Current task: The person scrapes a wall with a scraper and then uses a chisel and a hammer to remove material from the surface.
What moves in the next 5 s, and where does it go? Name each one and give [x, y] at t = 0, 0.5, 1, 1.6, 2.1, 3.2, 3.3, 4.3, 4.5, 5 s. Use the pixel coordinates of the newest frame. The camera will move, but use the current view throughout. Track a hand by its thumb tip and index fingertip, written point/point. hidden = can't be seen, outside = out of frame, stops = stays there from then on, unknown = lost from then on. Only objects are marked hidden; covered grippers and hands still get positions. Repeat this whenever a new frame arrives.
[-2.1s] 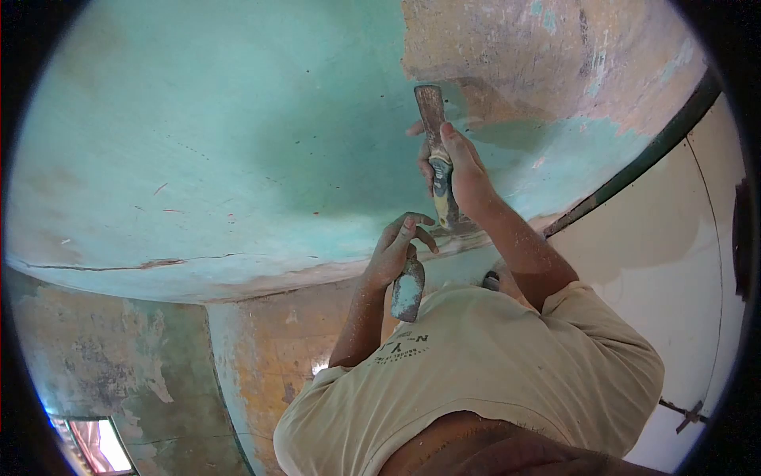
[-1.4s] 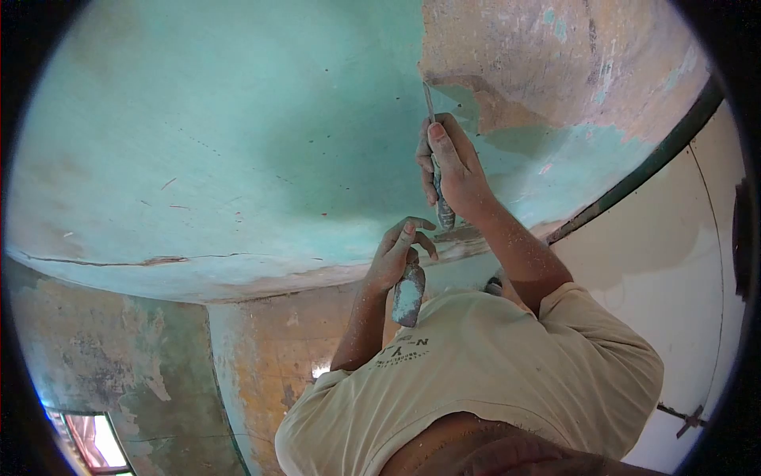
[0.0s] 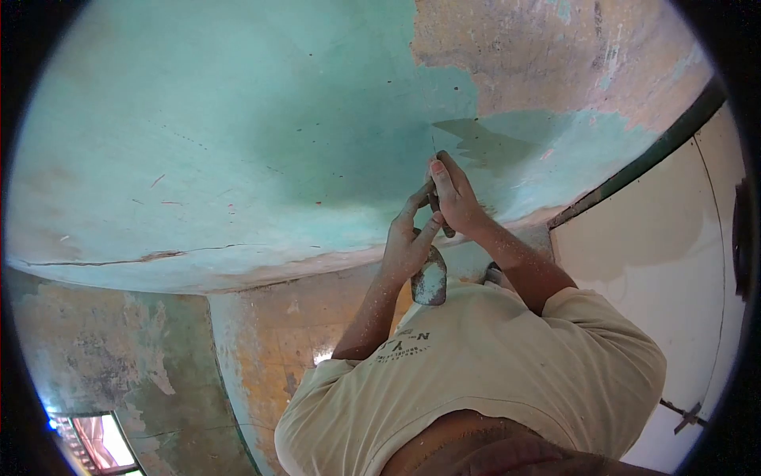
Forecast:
narrow rusty scraper: [438, 178] [454, 157] [455, 148] [458, 142] [499, 138] [451, 174] [451, 173] [446, 163] stops
wide paint-covered putty knife: [428, 274] [448, 287] [454, 288] [469, 278] [466, 278] [450, 282] [449, 283] [433, 272] [443, 274] [443, 275]
left hand: [440, 215]/[429, 186] [464, 221]/[454, 195] [467, 220]/[459, 194] [484, 208]/[474, 183] [481, 209]/[476, 185] [456, 210]/[462, 203] [457, 211]/[463, 208] [450, 205]/[455, 223] [451, 204]/[459, 219] [454, 206]/[462, 220]
right hand: [435, 161]/[433, 177] [449, 171]/[466, 166] [452, 161]/[468, 152] [461, 159]/[484, 149] [501, 153]/[519, 141] [447, 158]/[443, 161] [446, 155]/[442, 158] [440, 146]/[437, 155] [442, 148]/[442, 158] [443, 149]/[442, 159]

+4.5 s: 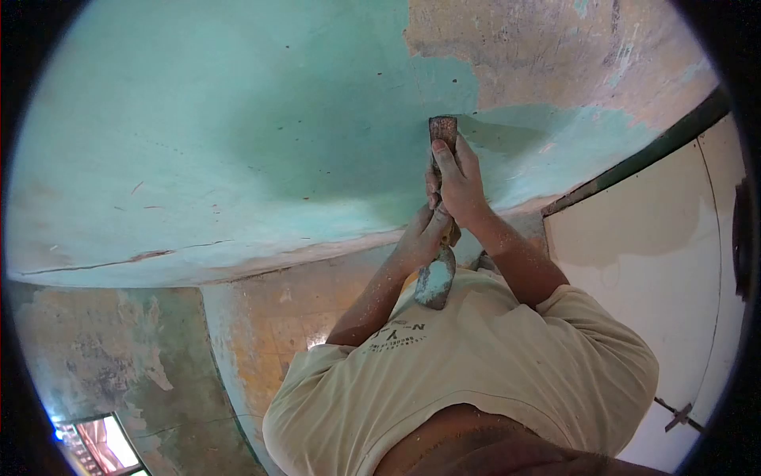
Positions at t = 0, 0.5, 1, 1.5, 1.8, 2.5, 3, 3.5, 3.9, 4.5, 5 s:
right hand: [437, 144]/[436, 155] [438, 146]/[436, 156] [445, 136]/[434, 149] [434, 131]/[431, 170] [434, 125]/[439, 164] [432, 128]/[438, 166] [433, 124]/[439, 162] [433, 129]/[439, 168] [433, 120]/[439, 160] [429, 111]/[439, 154] [431, 119]/[438, 160]

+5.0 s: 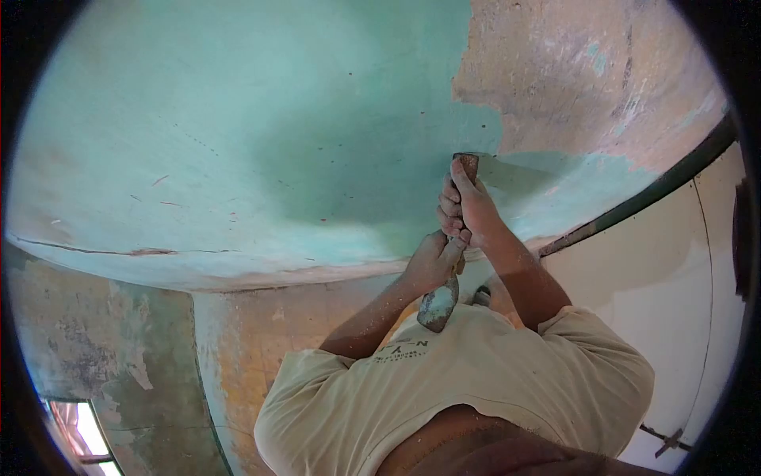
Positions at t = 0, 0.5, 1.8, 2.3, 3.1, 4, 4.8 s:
narrow rusty scraper: [463, 190] [460, 173] [462, 187] [460, 177] [459, 170] [461, 184] [460, 183]
right hand: [458, 158]/[459, 197] [457, 137]/[458, 181] [460, 152]/[457, 194] [457, 141]/[456, 185] [456, 130]/[453, 177] [455, 146]/[456, 189] [455, 144]/[456, 187]

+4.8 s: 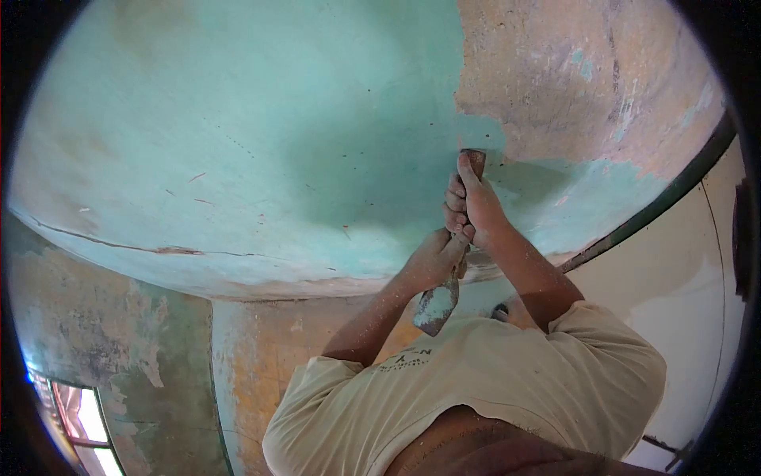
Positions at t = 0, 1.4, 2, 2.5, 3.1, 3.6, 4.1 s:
narrow rusty scraper: [468, 188] [465, 158] stops
left hand: [471, 227]/[465, 254] [463, 205]/[455, 232] stops
right hand: [462, 152]/[464, 191] [462, 120]/[462, 165] [459, 115]/[460, 162] [465, 111]/[464, 160] [467, 118]/[467, 164] [464, 114]/[465, 161] [465, 112]/[464, 161]

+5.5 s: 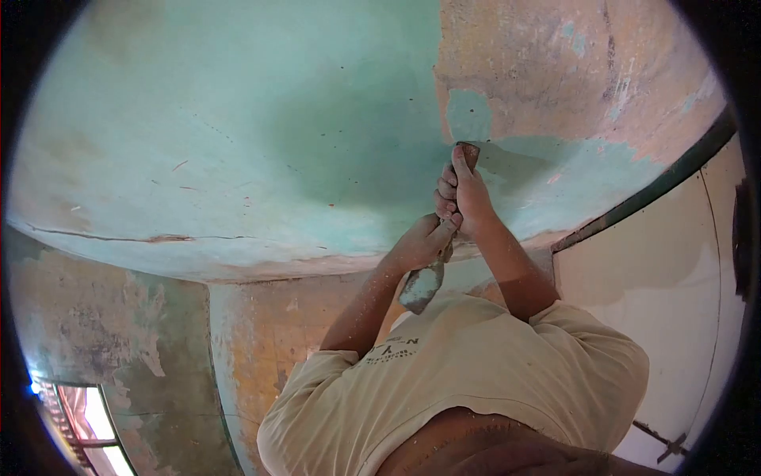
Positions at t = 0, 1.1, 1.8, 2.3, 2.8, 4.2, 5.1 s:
narrow rusty scraper: [461, 181] [461, 178] [461, 169] [456, 176] [452, 178] [451, 178] [454, 163]
wide paint-covered putty knife: [424, 282] [428, 279] [424, 275] [420, 280] [417, 280] [410, 278] [404, 274]
left hand: [457, 217]/[449, 244] [458, 214]/[449, 239] [460, 206]/[448, 237] [455, 212]/[443, 245] [453, 213]/[442, 240] [451, 213]/[439, 241] [446, 204]/[435, 235]
right hand: [459, 147]/[456, 182] [455, 145]/[455, 180] [457, 134]/[457, 171] [453, 141]/[454, 179] [448, 140]/[448, 179] [452, 142]/[450, 180] [453, 126]/[450, 169]

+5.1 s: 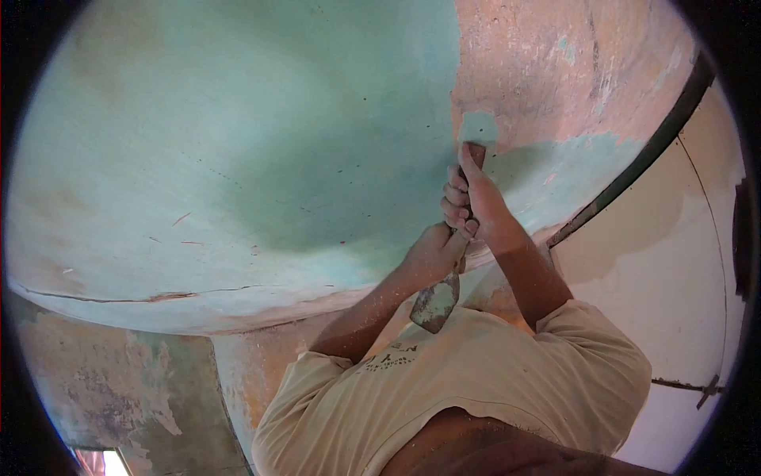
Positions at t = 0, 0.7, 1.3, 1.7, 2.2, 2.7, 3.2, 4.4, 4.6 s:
narrow rusty scraper: [471, 183] [467, 175] [470, 178] [470, 189] [469, 183] [473, 202] [477, 211] [470, 198] [473, 193]
left hand: [470, 224]/[460, 255] [469, 216]/[458, 243] [471, 220]/[461, 244] [471, 227]/[464, 253] [469, 225]/[456, 243] [467, 233]/[466, 253] [477, 254]/[475, 267] [472, 241]/[466, 261] [477, 235]/[470, 253]
right hand: [466, 147]/[469, 189] [461, 139]/[464, 184] [467, 141]/[468, 184] [468, 146]/[469, 189] [465, 146]/[467, 189] [486, 169]/[462, 194] [487, 177]/[474, 181] [476, 163]/[465, 168] [478, 157]/[469, 164]

